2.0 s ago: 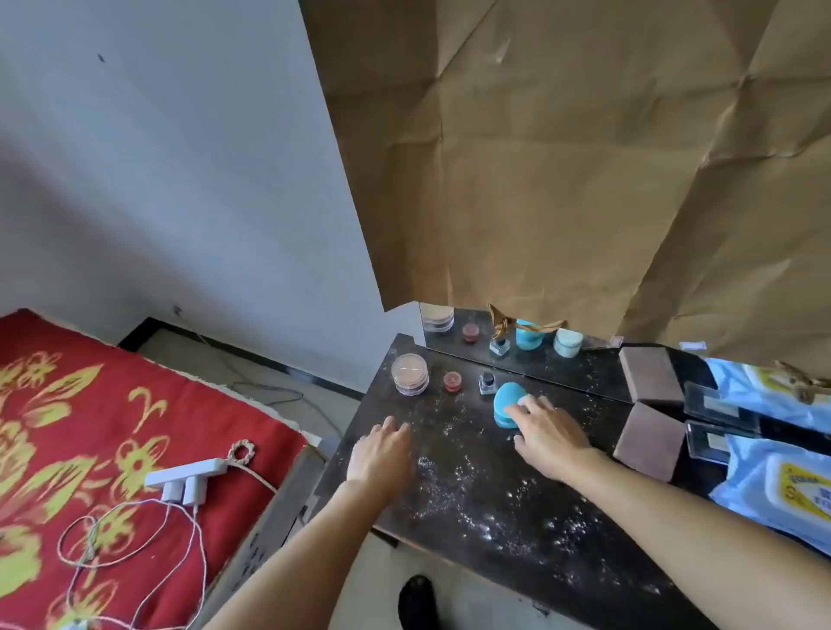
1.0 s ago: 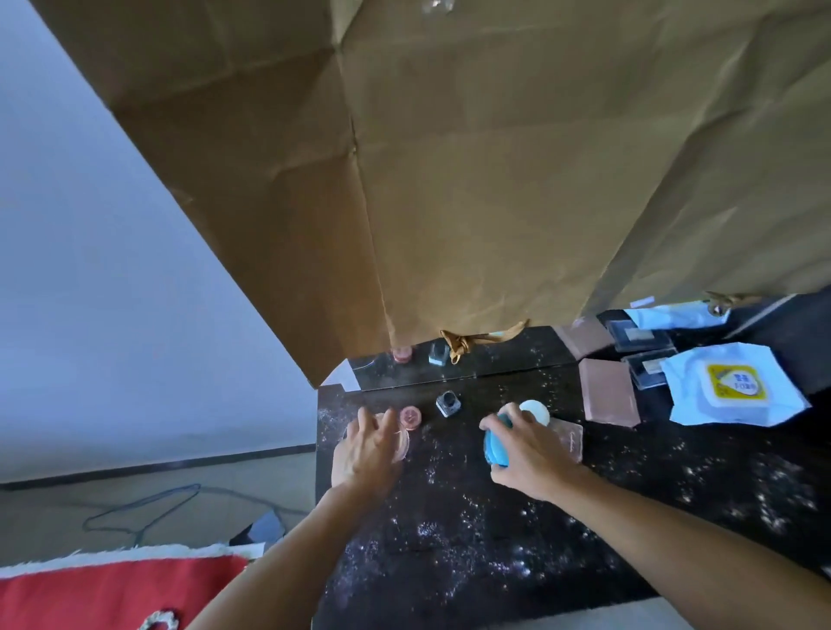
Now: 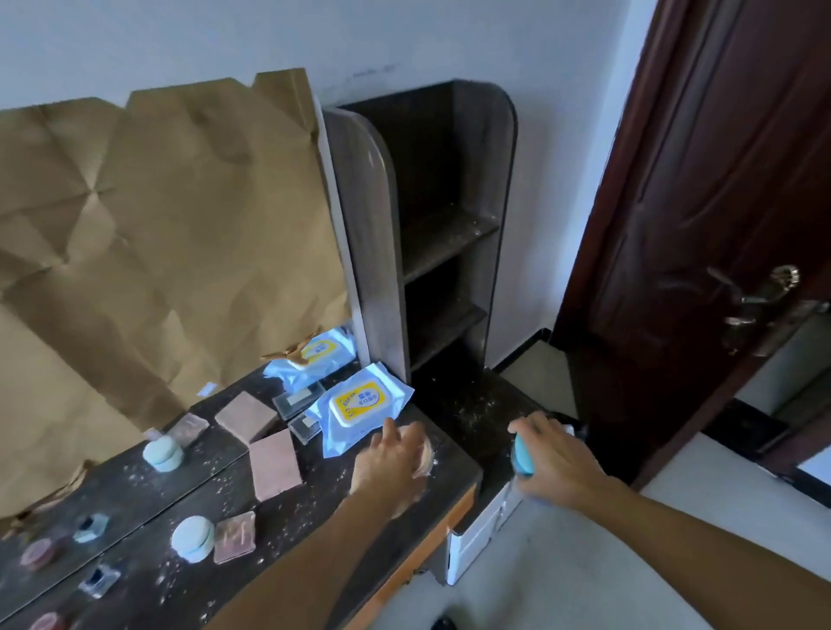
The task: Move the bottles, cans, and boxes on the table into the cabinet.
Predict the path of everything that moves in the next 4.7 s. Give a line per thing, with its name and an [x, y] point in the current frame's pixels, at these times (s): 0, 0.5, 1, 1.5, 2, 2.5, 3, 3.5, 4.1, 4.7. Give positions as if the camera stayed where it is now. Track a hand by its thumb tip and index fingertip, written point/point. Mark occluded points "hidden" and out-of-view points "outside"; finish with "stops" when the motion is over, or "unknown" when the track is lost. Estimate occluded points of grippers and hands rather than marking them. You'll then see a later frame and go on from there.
round clear pink powder jar: [421, 456] [455, 357] [456, 350] [449, 319] [434, 308] [428, 308] stops
blue round jar: [522, 455] [520, 346] [460, 310] [453, 293] stops
left hand: [427, 476]/[418, 428] [457, 378]/[453, 339] [463, 365]/[441, 344] [458, 331]/[431, 315] [439, 321]/[427, 307] [450, 328]/[439, 321] [359, 483]/[353, 485] outside outside [98, 584]/[115, 552]
right hand: [517, 477]/[511, 430] [517, 360]/[509, 325] [467, 319]/[448, 293] [477, 315]/[456, 294] [486, 318]/[459, 295] [482, 322]/[465, 312] [407, 412]/[393, 413] [278, 527]/[259, 527] [197, 546]/[168, 532] [196, 562]/[180, 532]

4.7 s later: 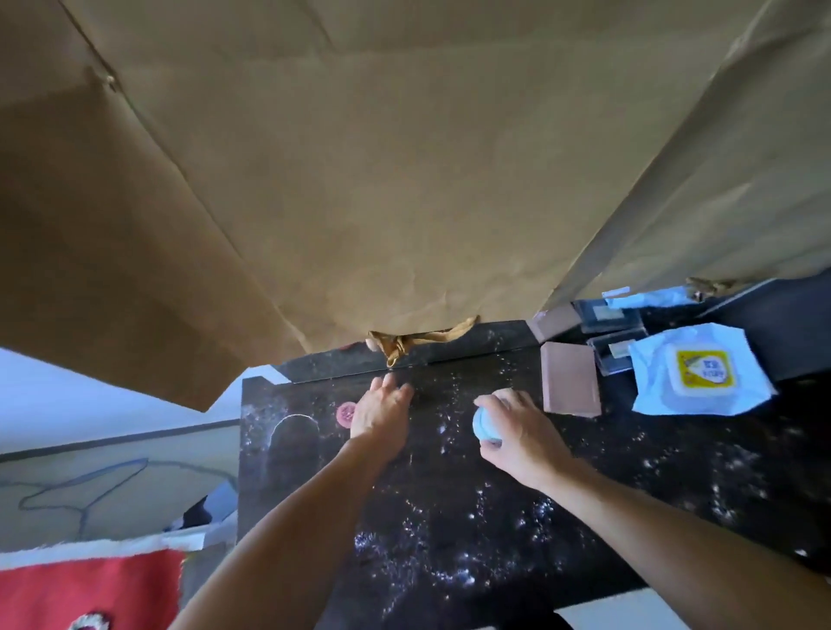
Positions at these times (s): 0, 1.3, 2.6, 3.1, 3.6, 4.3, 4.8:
white and mint jar: [486, 425] outside outside outside stops
left hand: [396, 406]/[408, 382] outside outside outside outside [460, 566]/[443, 544] [354, 433]/[352, 405]
right hand: [491, 449]/[481, 409] outside outside outside outside/[798, 509] [542, 454]/[536, 427] [507, 456]/[507, 407]

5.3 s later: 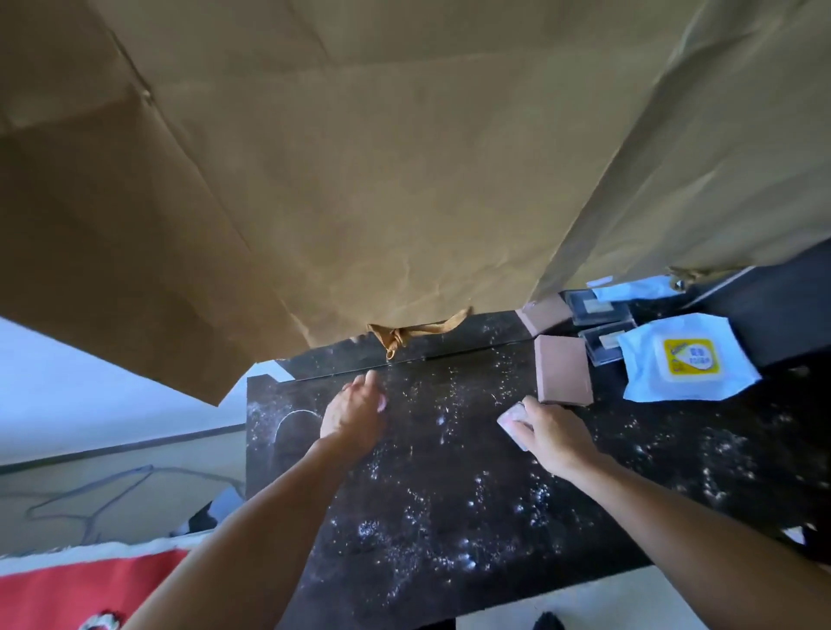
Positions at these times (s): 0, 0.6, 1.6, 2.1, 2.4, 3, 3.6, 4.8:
small red jar: [380, 403] [657, 473] outside outside outside stops
small clear pink square compact: [517, 423] [788, 540] outside outside outside outside outside outside
left hand: [379, 406]/[375, 389] [679, 489]/[664, 455] outside outside outside outside outside [611, 386]/[569, 366]
right hand: [514, 417]/[535, 421] [817, 518]/[825, 545] outside outside outside outside outside [663, 353]/[649, 344]

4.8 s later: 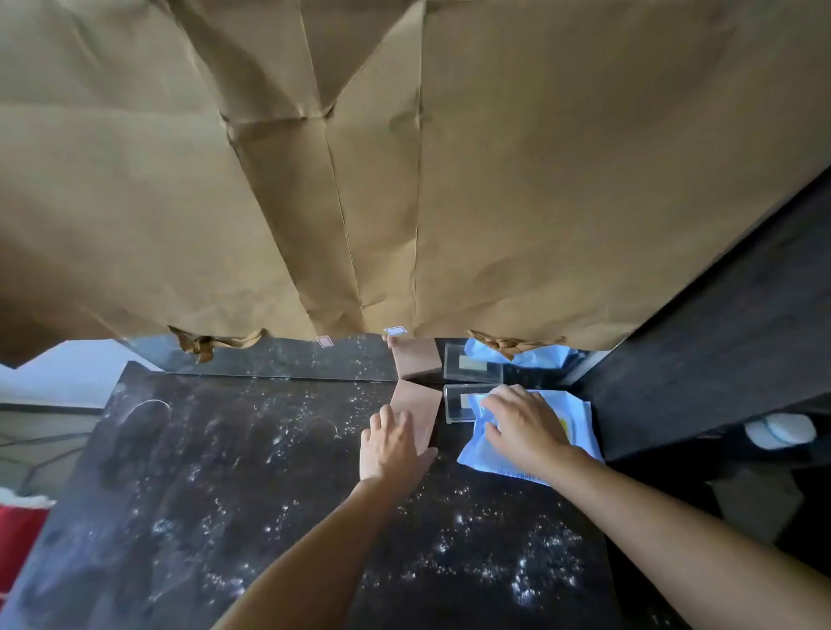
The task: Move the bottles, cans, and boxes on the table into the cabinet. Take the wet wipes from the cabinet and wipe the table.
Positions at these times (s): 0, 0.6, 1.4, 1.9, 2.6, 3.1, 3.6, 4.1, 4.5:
flat pink box: [414, 413] [401, 418] [397, 417] [646, 583] outside outside outside outside outside
black case with clear lid: [464, 403] [461, 401] [465, 415] [741, 604] outside outside outside outside outside
left hand: [435, 443]/[407, 414] [397, 459]/[388, 413] [396, 459]/[372, 416] outside/[588, 565] outside outside outside [688, 577]/[694, 559] [518, 579]/[507, 570]
right hand: [493, 421]/[488, 409] [471, 430]/[465, 376] [465, 449]/[482, 403] outside/[766, 590] outside outside outside outside [636, 526]/[624, 492]

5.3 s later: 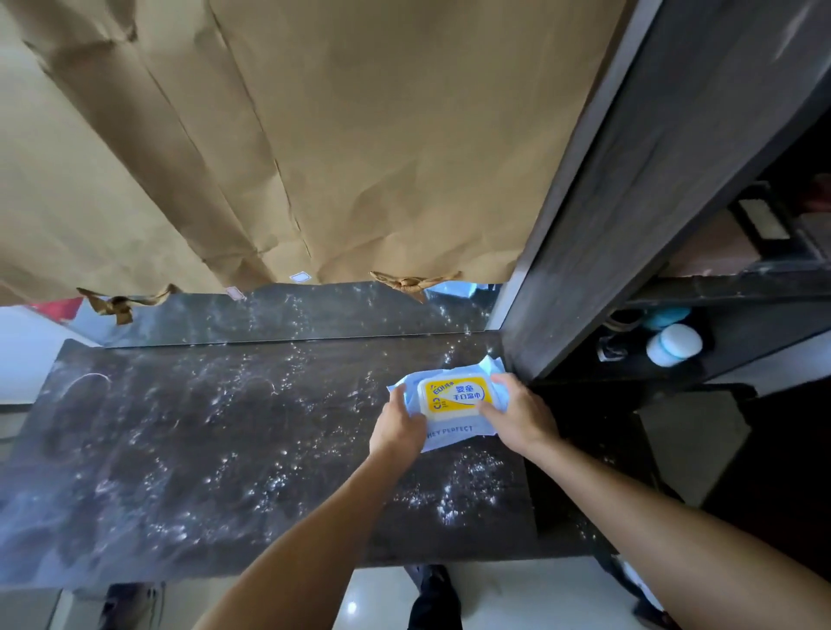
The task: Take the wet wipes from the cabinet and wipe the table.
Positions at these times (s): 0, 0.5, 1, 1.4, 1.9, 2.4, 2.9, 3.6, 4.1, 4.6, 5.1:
blue wet wipes pack: [453, 400] [569, 486] outside [803, 193] [766, 218] [798, 222] [784, 230] [765, 230] [769, 232] [786, 225] outside
white wet wipe: hidden hidden hidden hidden hidden hidden hidden hidden hidden [783, 182] outside
left hand: [412, 416]/[404, 384] [529, 528]/[540, 484] outside [822, 228]/[779, 176] [711, 288]/[732, 217] [805, 227]/[744, 244] [761, 189]/[731, 210] [731, 202]/[722, 215] [732, 201]/[721, 216] [734, 196]/[725, 214] [805, 193]/[773, 189]
right hand: [477, 402]/[492, 379] [616, 501]/[639, 501] outside outside [826, 227]/[805, 191] outside [811, 148]/[802, 132] [788, 194]/[785, 206] [792, 187]/[783, 199] [819, 150]/[807, 176] outside

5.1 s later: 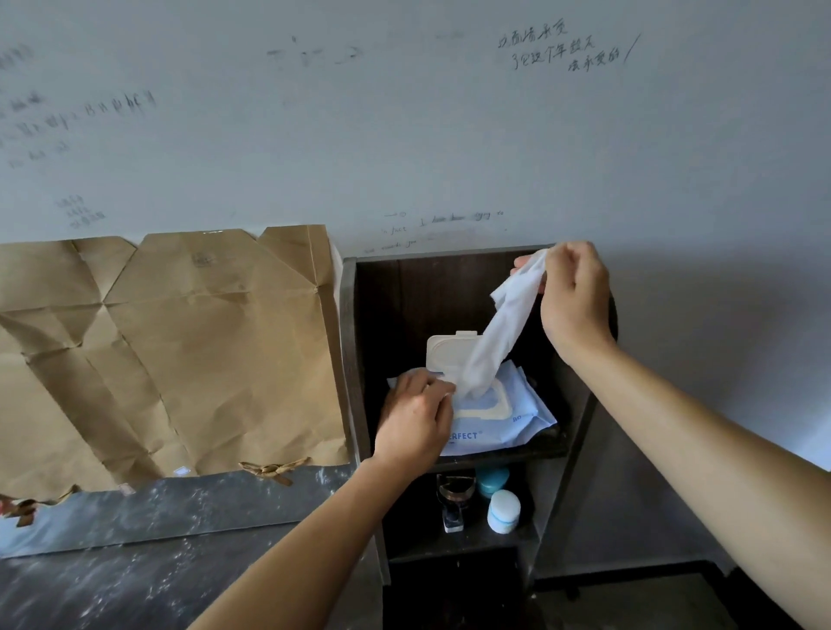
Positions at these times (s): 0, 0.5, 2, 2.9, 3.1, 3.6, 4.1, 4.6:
blue wet wipes pack: [478, 409] [466, 408] [460, 436] hidden hidden hidden hidden hidden
white wet wipe: [501, 325] [566, 483] outside outside outside outside outside outside
left hand: [446, 396]/[448, 392] [436, 395]/[429, 352] outside outside outside outside outside outside
right hand: [560, 257]/[544, 266] [498, 394]/[475, 391] [432, 514]/[419, 510] outside outside outside outside outside

